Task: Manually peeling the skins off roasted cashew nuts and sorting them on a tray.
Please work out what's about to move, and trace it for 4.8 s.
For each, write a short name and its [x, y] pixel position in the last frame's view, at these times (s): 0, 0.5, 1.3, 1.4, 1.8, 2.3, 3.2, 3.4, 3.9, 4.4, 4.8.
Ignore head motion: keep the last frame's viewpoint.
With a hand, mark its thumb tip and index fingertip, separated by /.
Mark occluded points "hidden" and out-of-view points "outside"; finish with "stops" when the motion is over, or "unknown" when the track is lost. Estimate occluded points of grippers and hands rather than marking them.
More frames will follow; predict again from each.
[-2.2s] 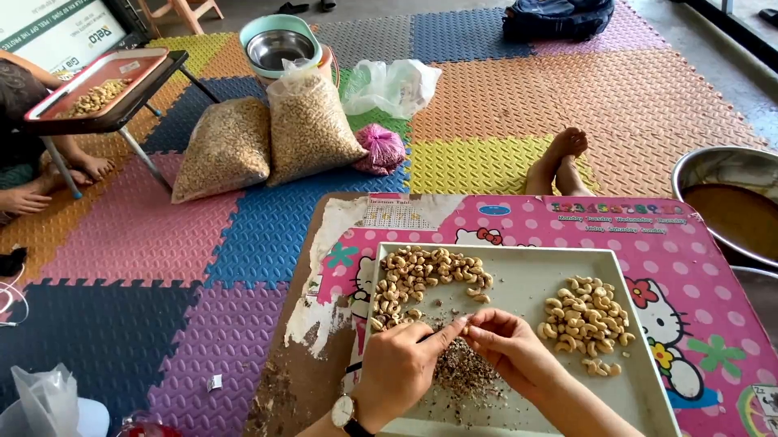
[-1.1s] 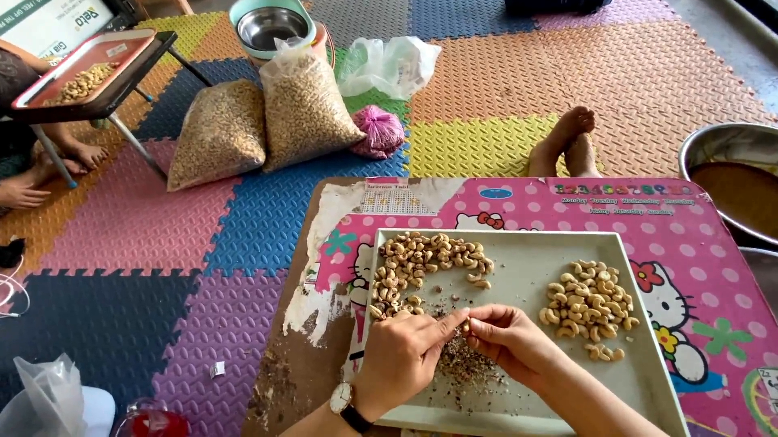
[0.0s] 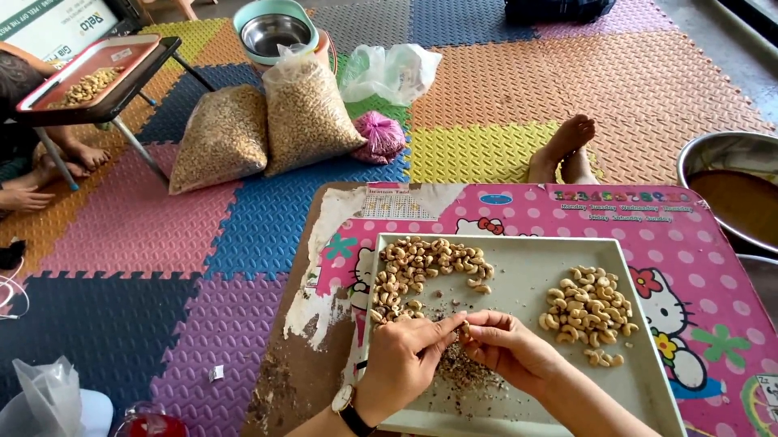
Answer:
small black-handled peeling knife: [410, 344] [408, 343] [406, 341] [406, 341] [408, 343] [408, 339] [406, 338] [406, 338] [407, 338] [403, 336] [393, 333]
left hand: [446, 337]/[464, 312] [444, 337]/[463, 311] [446, 335]/[463, 312] [444, 335]/[462, 312] [445, 333]/[464, 315] [443, 325]/[453, 306] [444, 338]/[464, 309] [439, 337]/[465, 313] [447, 337]/[466, 313] [437, 328]/[463, 310] [438, 324]/[439, 293]
right hand: [473, 332]/[467, 322] [467, 334]/[465, 322] [464, 334]/[484, 319] [464, 335]/[482, 320] [465, 335]/[475, 315] [470, 330]/[466, 306] [474, 328]/[464, 317] [473, 330]/[464, 320] [473, 331]/[467, 320] [472, 331]/[463, 320] [459, 337]/[457, 325]

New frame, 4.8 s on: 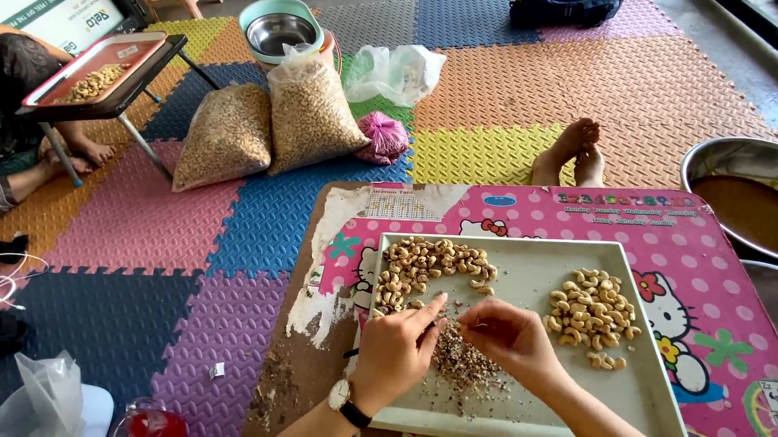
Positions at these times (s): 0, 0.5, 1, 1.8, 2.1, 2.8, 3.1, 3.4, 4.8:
small black-handled peeling knife: [397, 333] [393, 325] [382, 324] [365, 321] [394, 347] [389, 341] [410, 334] [413, 336] [416, 338]
roasted cashew nut: hidden hidden hidden hidden [447, 342] [476, 315] [477, 312] [474, 321] [476, 326]
left hand: [443, 324]/[445, 293] [434, 311]/[407, 331] [432, 305]/[435, 295] [401, 315]/[397, 322] [449, 348]/[449, 336] [441, 316]/[440, 325] [446, 325]/[458, 306] [457, 334]/[470, 299] [447, 335]/[477, 311]
right hand: [464, 337]/[462, 326] [458, 337]/[451, 314] [462, 339]/[459, 319] [528, 312]/[519, 298] [457, 354]/[445, 339] [480, 321]/[477, 313] [486, 321]/[473, 304] [482, 326]/[469, 318] [482, 330]/[470, 320]

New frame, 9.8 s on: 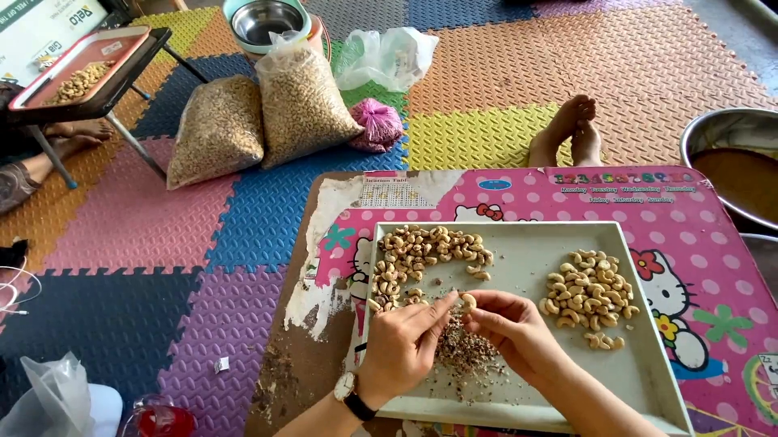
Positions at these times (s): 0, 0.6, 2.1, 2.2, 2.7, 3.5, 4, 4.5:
left hand: [446, 319]/[457, 291] [442, 325]/[462, 293] [450, 327]/[468, 297] [451, 327]/[468, 296] [432, 323]/[462, 296] [448, 329]/[467, 302] stops

